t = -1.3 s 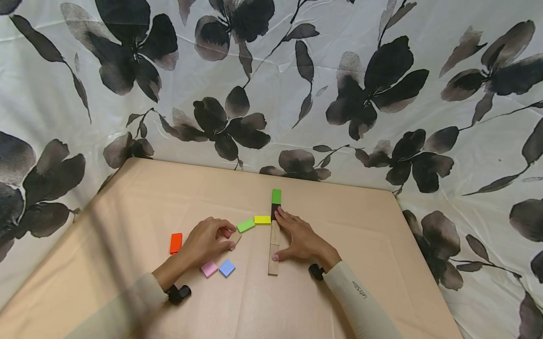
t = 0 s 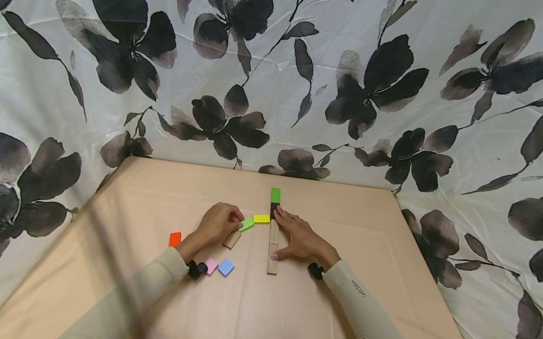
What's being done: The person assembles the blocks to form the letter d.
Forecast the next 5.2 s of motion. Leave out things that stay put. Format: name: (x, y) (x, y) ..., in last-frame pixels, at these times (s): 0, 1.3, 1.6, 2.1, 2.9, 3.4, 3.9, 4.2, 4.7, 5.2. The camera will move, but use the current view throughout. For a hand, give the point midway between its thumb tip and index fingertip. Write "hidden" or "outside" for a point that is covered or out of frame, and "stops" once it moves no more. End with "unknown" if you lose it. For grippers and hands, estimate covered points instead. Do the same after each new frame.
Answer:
red block: (175, 241) (175, 241) (175, 241) (175, 241) (175, 241) (175, 241) (175, 241) (181, 246) (205, 246) (224, 254)
pink square block: (210, 266) (210, 266) (210, 266) (210, 266) (210, 266) (210, 266) (210, 266) (210, 266) (210, 266) (224, 275)
left hand: (240, 225) (241, 224) (230, 231) (227, 240) (237, 228) (234, 234) (196, 237) (186, 247) (208, 247) (226, 257)

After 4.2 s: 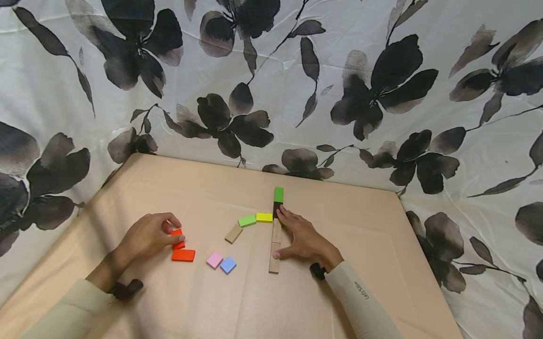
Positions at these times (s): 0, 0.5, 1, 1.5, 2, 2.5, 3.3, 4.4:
red block: (178, 239) (202, 242) (219, 251) (230, 261) (233, 257) (234, 257) (233, 252) (238, 249)
blue square block: (228, 265) (228, 265) (228, 265) (232, 279) stops
pink square block: (215, 260) (215, 260) (215, 269) (216, 275) (220, 272) stops
left hand: (179, 236) (201, 239) (218, 251) (226, 260) (226, 256) (232, 261) (231, 256) (232, 231)

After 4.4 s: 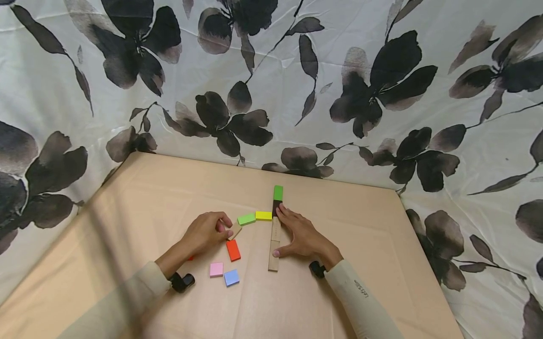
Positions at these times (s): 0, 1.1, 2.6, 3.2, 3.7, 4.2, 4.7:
red block: (191, 257) (191, 257) (191, 257) (179, 258) (207, 259) (224, 274) (233, 276)
blue square block: (232, 278) (232, 278) (232, 278) (232, 278) (232, 278) (240, 276) (248, 276)
pink square block: (216, 269) (216, 269) (216, 269) (216, 269) (216, 269) (226, 289) (228, 294)
left hand: (228, 232) (228, 238) (205, 238) (181, 256) (206, 261) (221, 276) (228, 278)

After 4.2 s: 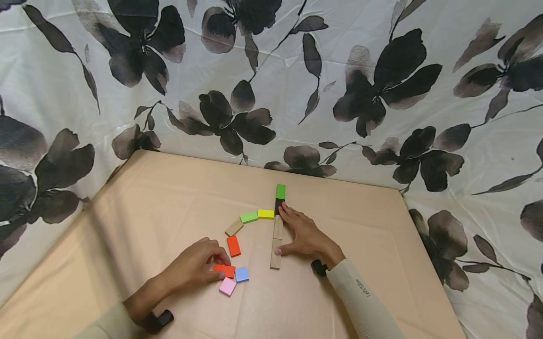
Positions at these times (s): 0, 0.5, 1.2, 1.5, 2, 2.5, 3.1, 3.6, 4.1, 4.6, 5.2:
red block: (225, 271) (233, 273) (241, 268) (250, 277) (252, 268) (252, 268) (249, 258) stops
blue square block: (242, 274) (250, 274) (257, 274) (266, 283) stops
left hand: (223, 274) (230, 275) (238, 271) (248, 280) (251, 268) (244, 267) (239, 259) (239, 258) (240, 258) (254, 274) (260, 285)

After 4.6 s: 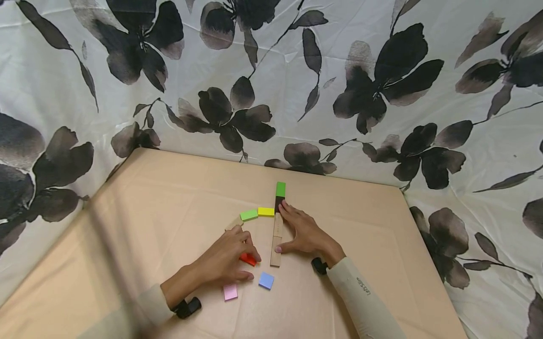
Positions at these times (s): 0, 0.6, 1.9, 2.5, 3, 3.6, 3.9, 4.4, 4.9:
blue square block: (266, 281) (267, 281) (265, 270) (265, 267) (264, 264) stops
left hand: (253, 272) (259, 283) (258, 271) (257, 268) stops

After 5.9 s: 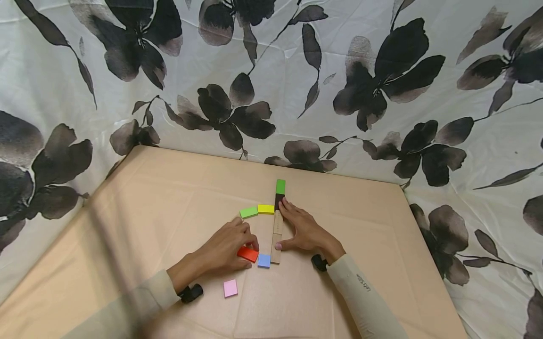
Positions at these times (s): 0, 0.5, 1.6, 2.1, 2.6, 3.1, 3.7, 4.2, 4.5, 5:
left hand: (251, 260) (251, 258) (252, 258) (252, 256) (239, 250) (233, 247) (234, 244) (235, 243) (232, 226) (231, 221)

